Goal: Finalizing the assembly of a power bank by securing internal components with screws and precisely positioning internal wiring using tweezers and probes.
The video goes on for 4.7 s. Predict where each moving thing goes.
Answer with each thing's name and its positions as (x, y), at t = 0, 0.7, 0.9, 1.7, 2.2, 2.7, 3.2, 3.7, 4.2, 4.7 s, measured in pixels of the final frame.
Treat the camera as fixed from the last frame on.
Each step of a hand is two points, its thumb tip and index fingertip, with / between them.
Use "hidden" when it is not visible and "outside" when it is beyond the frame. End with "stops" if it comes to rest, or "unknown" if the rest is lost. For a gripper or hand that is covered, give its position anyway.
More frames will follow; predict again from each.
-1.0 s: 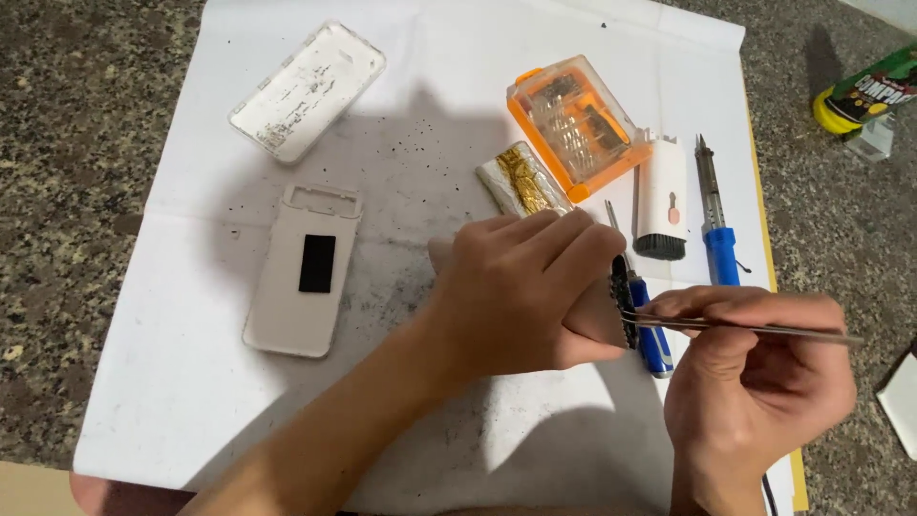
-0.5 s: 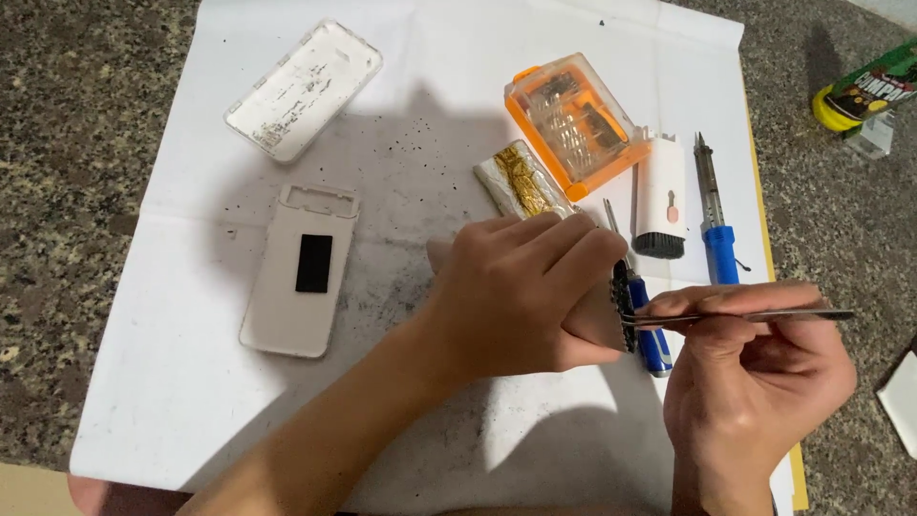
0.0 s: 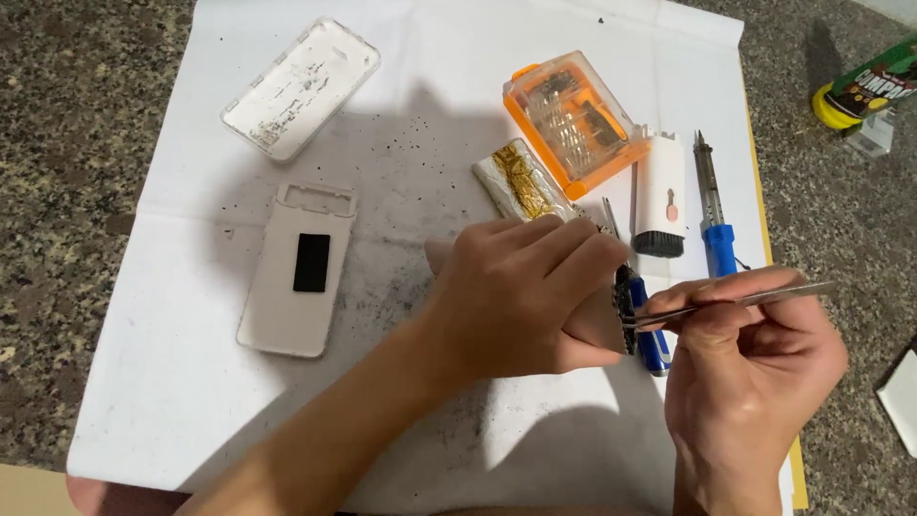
pale pink Samsung power bank: (582, 308) (582, 313) (583, 314) (569, 296) (519, 211) (500, 210) (463, 174) (417, 257) stops
metal tweezers: (731, 302) (721, 299) (723, 299) (745, 307) (747, 296) (722, 288) (736, 301) (728, 290) (726, 249) (690, 253)
left hand: (623, 303)/(605, 273) (639, 315)/(610, 275) (632, 310)/(611, 277) (624, 286)/(587, 257) (580, 225)/(533, 158) (529, 214)/(497, 164) (515, 218)/(490, 177) (578, 248)/(590, 209) (585, 303)/(573, 280) (549, 277)/(554, 251)
right hand: (723, 295)/(699, 297) (720, 282)/(690, 299) (719, 282)/(693, 307) (739, 295)/(739, 291) (744, 287)/(747, 276) (710, 265)/(719, 297) (727, 285)/(754, 296) (722, 285)/(747, 271) (695, 242)/(717, 240) (656, 247)/(677, 247)

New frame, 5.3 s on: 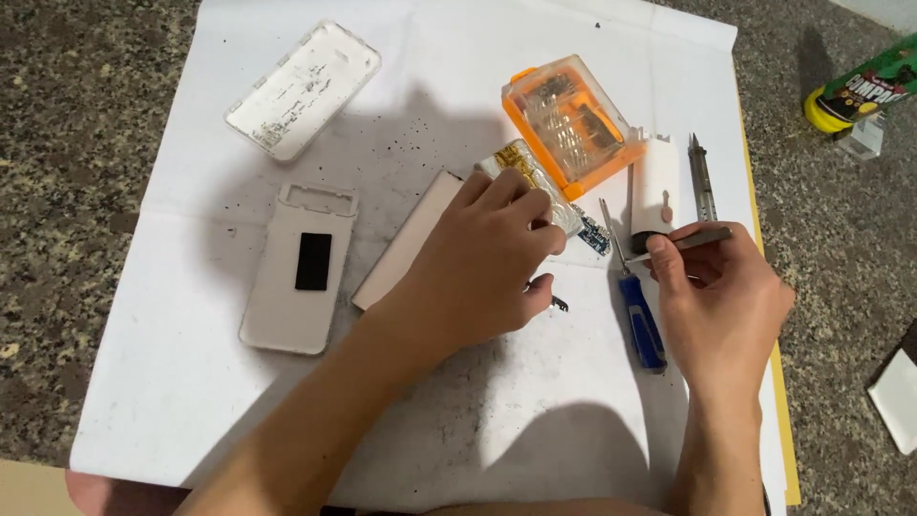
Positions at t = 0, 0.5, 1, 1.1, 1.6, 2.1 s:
metal tweezers: (679, 245) (685, 251) (670, 258) (667, 257) (661, 255) (656, 258)
blue-handled screwdriver: (630, 290) (630, 290) (612, 286) stops
left hand: (542, 273)/(542, 253) (583, 281)/(551, 260) (596, 290)/(583, 270) (595, 288)/(582, 274) (604, 291)/(564, 276) (597, 279)/(571, 275)
right hand: (654, 237)/(673, 246) (669, 243)/(681, 247) (659, 247)/(672, 255) (656, 250)/(672, 257) (645, 249)/(662, 253) (635, 247)/(660, 255)

